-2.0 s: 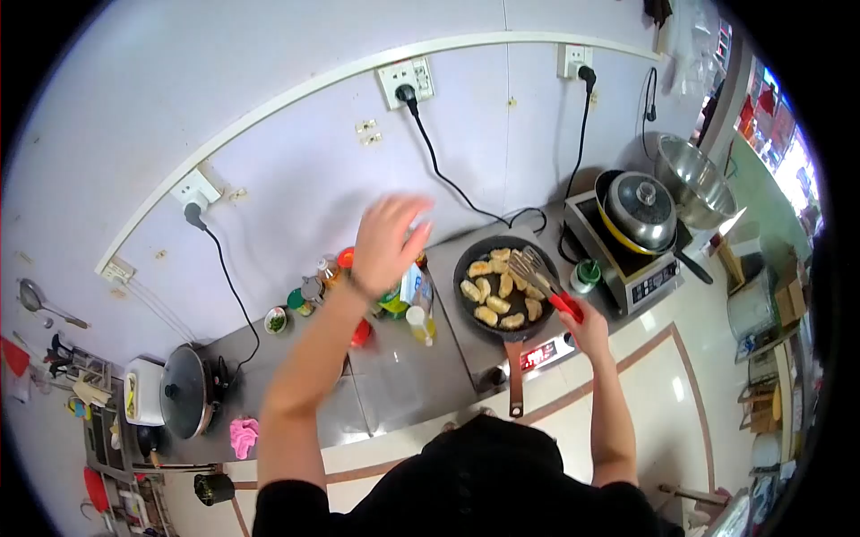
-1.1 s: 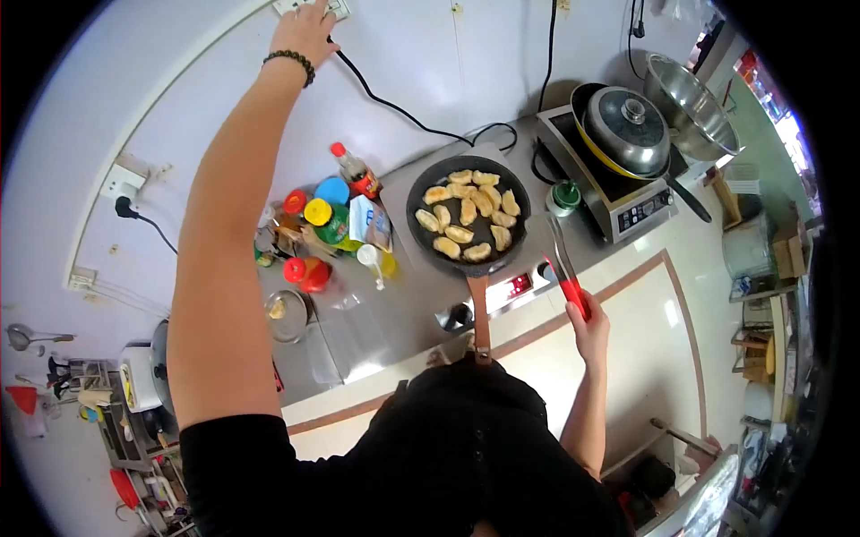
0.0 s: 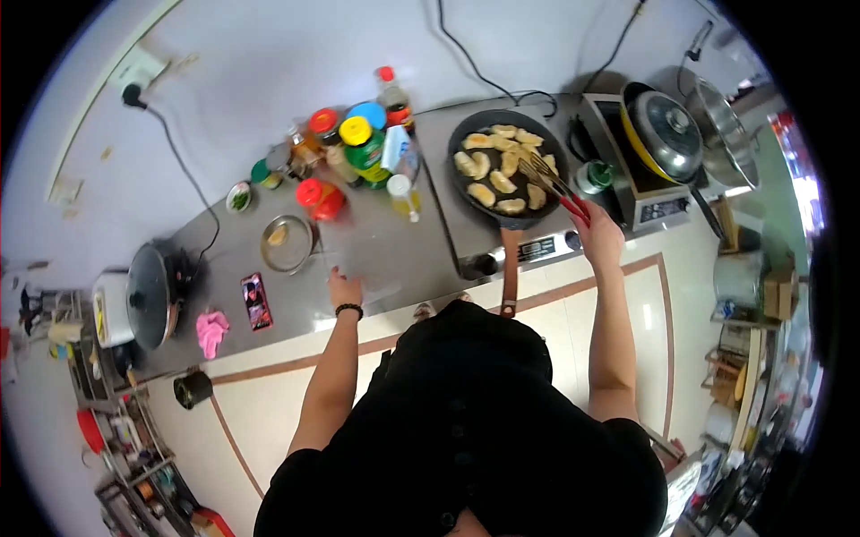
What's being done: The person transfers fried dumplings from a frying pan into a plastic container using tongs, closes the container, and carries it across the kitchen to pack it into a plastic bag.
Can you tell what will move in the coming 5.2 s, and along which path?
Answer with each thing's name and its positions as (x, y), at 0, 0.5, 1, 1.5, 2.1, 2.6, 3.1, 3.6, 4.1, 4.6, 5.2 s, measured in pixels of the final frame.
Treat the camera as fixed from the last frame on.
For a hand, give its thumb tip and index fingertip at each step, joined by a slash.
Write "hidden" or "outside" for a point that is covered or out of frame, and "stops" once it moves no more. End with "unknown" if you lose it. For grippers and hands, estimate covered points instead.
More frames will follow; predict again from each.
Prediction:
red-handled metal tongs: (554, 185) (541, 197) (496, 246) (511, 201) (501, 245) (552, 199) (540, 198) (533, 206) (523, 240) (572, 194) (538, 199)
clear plastic container: (363, 259) (436, 284) (456, 270) (442, 268) (461, 257) (449, 255) (458, 254) (458, 254) (463, 251) (462, 249) (453, 254)
fried dumpling: (501, 181) (506, 181) (452, 246) (445, 250) (448, 242) (451, 235) (455, 234) (453, 236) (455, 232) (458, 228) (447, 232)
fried dumpling: (481, 193) (481, 193) (481, 193) (481, 190) (458, 244) (444, 250) (452, 250) (449, 251) (453, 247) (457, 242) (448, 247)
fried dumpling: (509, 205) (509, 205) (509, 205) (509, 205) (509, 205) (509, 205) (502, 198) (498, 199) (456, 237) (460, 257) (451, 261)
fried dumpling: (535, 196) (535, 196) (535, 196) (535, 196) (535, 196) (535, 196) (535, 196) (535, 196) (535, 196) (535, 196) (512, 179)
left hand: (356, 278)/(339, 267) (429, 291)/(414, 271) (433, 263)/(428, 248) (423, 278)/(416, 249) (435, 255)/(435, 235) (427, 259)/(429, 241) (436, 256)/(429, 238) (436, 256)/(436, 241) (438, 248)/(442, 241) (436, 252)/(446, 238) (428, 259)/(429, 241)
right hand: (573, 216)/(582, 203) (571, 222)/(575, 208) (535, 261)/(533, 233) (536, 222)/(543, 205) (548, 266)/(545, 237) (585, 212)/(581, 192) (575, 214)/(575, 197) (560, 223)/(561, 203) (564, 254)/(557, 235) (594, 221)/(601, 205) (554, 222)/(565, 209)

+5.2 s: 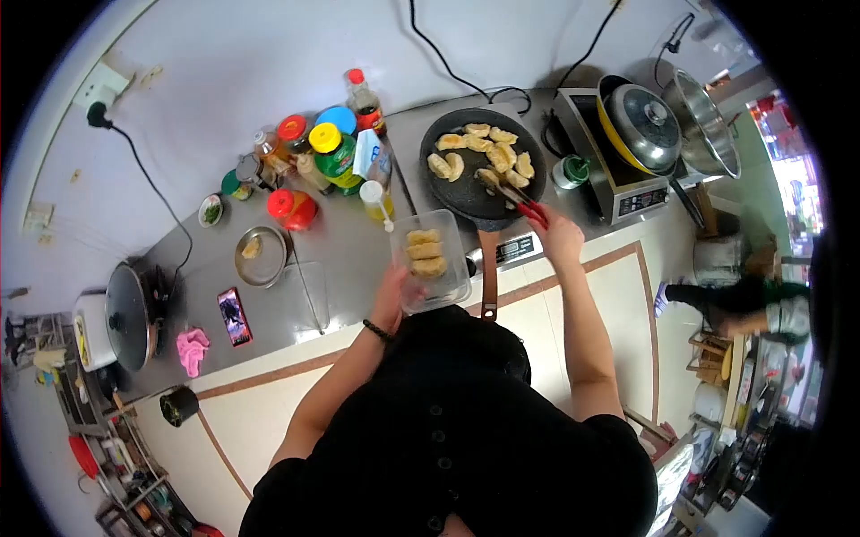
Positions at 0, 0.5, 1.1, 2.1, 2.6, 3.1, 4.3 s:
red-handled metal tongs: (515, 199) (485, 277) (541, 208) (512, 206) (522, 204) (511, 236) (550, 207)
clear plastic container: (430, 260) (448, 259) (439, 262) (416, 284) (415, 276) (428, 273) (442, 255)
fried dumpling: (423, 236) (444, 231) (436, 237) (412, 260) (408, 254) (419, 246) (420, 225)
fried dumpling: (425, 251) (443, 246) (438, 252) (415, 274) (412, 267) (422, 260) (431, 239)
fried dumpling: (429, 266) (444, 261) (439, 268) (417, 290) (416, 280) (426, 275) (441, 251)
fried dumpling: (488, 179) (442, 281) (438, 287) (423, 309) (420, 300) (430, 294) (456, 289)
fried dumpling: (516, 179) (516, 179) (517, 193) (465, 186) (465, 195) (447, 221) (453, 270)
left hand: (405, 266)/(405, 247) (416, 250)/(428, 240) (413, 262)/(413, 247) (393, 291)/(393, 280) (390, 284)/(394, 274) (404, 284)/(402, 270) (428, 286)/(426, 255)
right hand: (532, 222)/(543, 208) (530, 289)/(525, 261) (558, 233)/(567, 223) (537, 203)/(535, 227) (549, 227)/(557, 212) (549, 260)/(549, 243) (571, 237)/(583, 225)

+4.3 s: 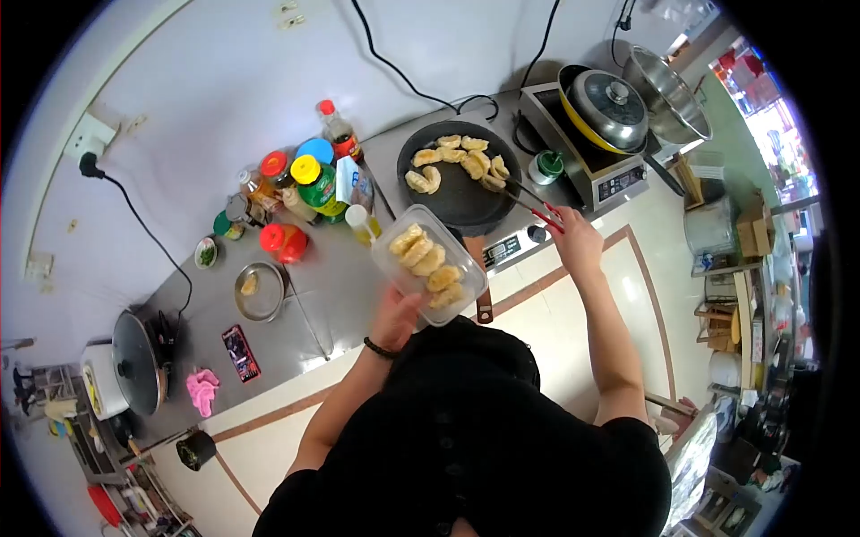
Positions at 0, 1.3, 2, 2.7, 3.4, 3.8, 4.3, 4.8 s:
red-handled metal tongs: (527, 203) (497, 197) (484, 225) (484, 250) (488, 175) (532, 184) (531, 180) (516, 221)
clear plastic container: (429, 264) (430, 269) (426, 264) (428, 258) (425, 266) (436, 252) (437, 248) (435, 239)
fried dumpling: (492, 183) (438, 194) (432, 213) (424, 236) (420, 249) (431, 235) (429, 233) (429, 222)
fried dumpling: hidden hidden (450, 176) (450, 176) (456, 175) (493, 186) (493, 186) (466, 217)
left hand: (420, 296)/(415, 267) (421, 294)/(412, 274) (422, 289)/(409, 272) (426, 281)/(404, 270) (416, 290)/(400, 275) (430, 273)/(409, 261) (431, 270)/(411, 256) (430, 261)/(410, 249)
right hand: (551, 227)/(561, 214) (528, 208)/(531, 215) (523, 248)/(526, 223) (517, 279)/(522, 256) (519, 186)/(519, 168) (560, 204)/(556, 209) (550, 189)/(545, 202) (557, 237)/(553, 231)

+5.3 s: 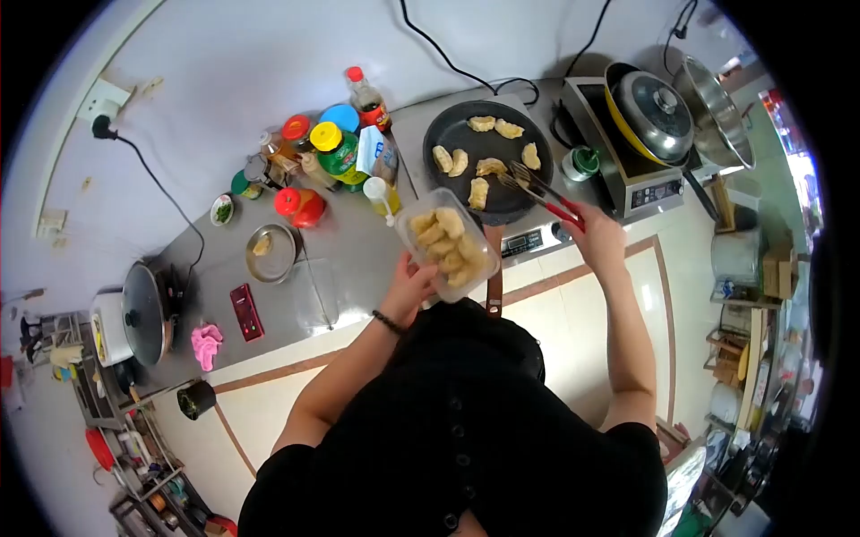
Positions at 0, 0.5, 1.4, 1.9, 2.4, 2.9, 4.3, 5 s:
red-handled metal tongs: (546, 195) (516, 200) (411, 285) (396, 286) (390, 294) (391, 297) (538, 190) (457, 245)
clear plastic container: (447, 244) (390, 268) (393, 261) stops
fried dumpling: (450, 222) (384, 251) hidden hidden hidden hidden hidden hidden
fried dumpling: (470, 248) (412, 264) hidden hidden hidden hidden hidden hidden
fried dumpling: (490, 166) (490, 166) (490, 166) (490, 166) (490, 166) (490, 166) (490, 166) (409, 233)
left hand: (433, 269)/(420, 249) (388, 285)/(376, 274) (251, 348)/(243, 346) (261, 340)/(243, 329) (255, 338)/(232, 336) (265, 340)/(245, 329) (271, 364)/(250, 371) (322, 392)/(299, 393)
right hand: (566, 223)/(575, 208) (540, 219)/(543, 207) (431, 300)/(435, 279) (412, 311)/(424, 291) (404, 322)/(420, 301) (405, 324)/(420, 304) (558, 218)/(566, 193) (497, 263)/(497, 245)

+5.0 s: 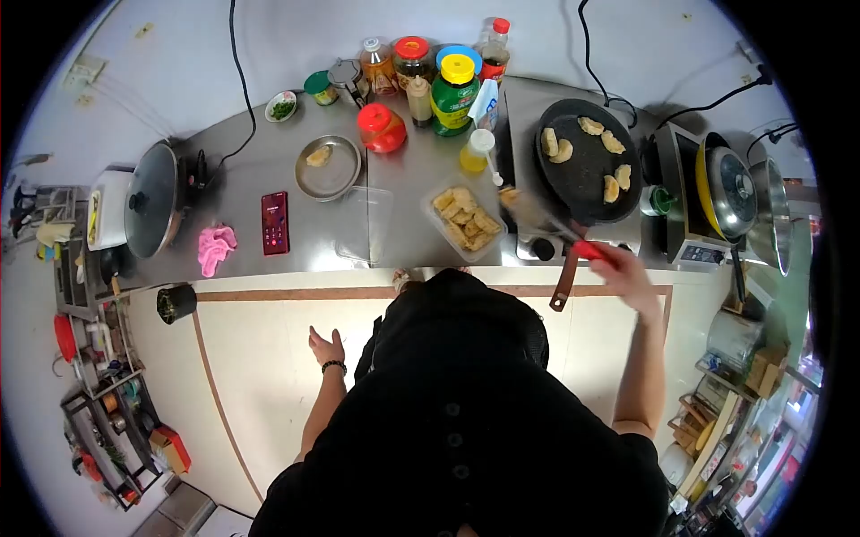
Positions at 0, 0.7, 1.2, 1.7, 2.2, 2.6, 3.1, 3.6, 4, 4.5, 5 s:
red-handled metal tongs: (558, 231) (504, 250) (622, 211) (480, 229) (472, 231) (619, 235) (591, 182) (624, 195) (612, 198) (647, 200) (604, 190)
fried dumpling: (563, 152) (563, 152) (563, 152) (563, 152) (563, 152) (563, 152) (563, 152) (599, 158) (596, 148) (582, 159) (584, 159)
fried dumpling: (511, 199) (478, 220) hidden hidden hidden hidden hidden hidden hidden hidden hidden
fried dumpling: (610, 189) (610, 189) (611, 187) (455, 209) (451, 210) hidden hidden hidden hidden hidden hidden
left hand: (334, 331)/(308, 326) (322, 317)/(299, 309) (335, 307)/(316, 296) (327, 294)/(321, 287) (189, 536)/outside outside outside (279, 301)/(359, 251) unknown
right hand: (593, 263)/(592, 246) (523, 287)/(536, 269) (627, 240)/(638, 238) (500, 255)/(508, 239) (490, 257)/(497, 239) (630, 272)/(641, 261) (596, 210)/(609, 204) (624, 220)/(637, 214) (630, 209)/(609, 211) (649, 235)/(649, 232) (615, 220)/(624, 211)

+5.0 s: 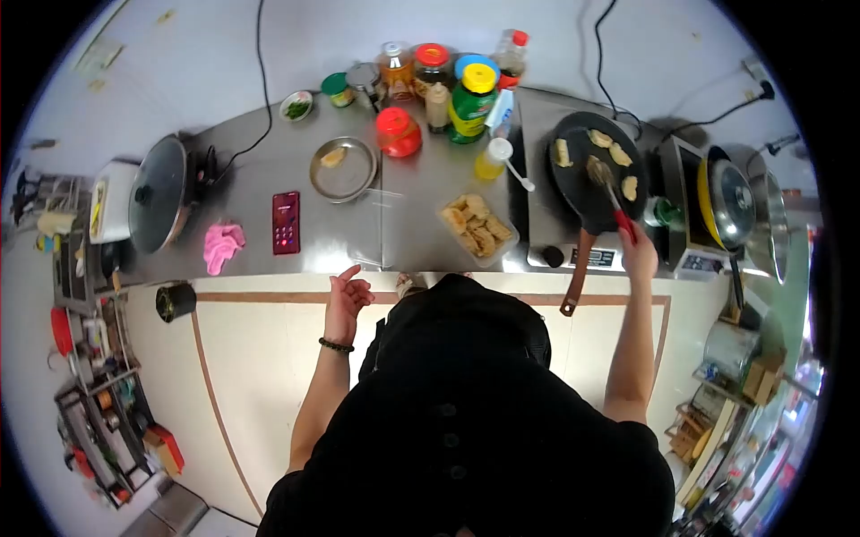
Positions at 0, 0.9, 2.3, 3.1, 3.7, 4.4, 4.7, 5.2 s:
red-handled metal tongs: (613, 200) (488, 231) (487, 231) (599, 184) (648, 191) (641, 191) (626, 189) (625, 193)
fried dumpling: (595, 170) (459, 215) (464, 211) hidden hidden hidden hidden hidden
left hand: (330, 277)/(359, 268) (317, 318)/(333, 320) (319, 322)/(332, 327) (324, 311)/(335, 315) (330, 317)/(339, 324) (331, 323)/(339, 331) (330, 312)/(339, 319) (330, 320)/(339, 327)
right hand: (623, 230)/(631, 221) (515, 262)/(521, 241) (508, 259)/(517, 243) (606, 214)/(618, 205) (650, 221)/(664, 220) (650, 213)/(653, 215) (632, 212)/(635, 214) (628, 214)/(637, 219)

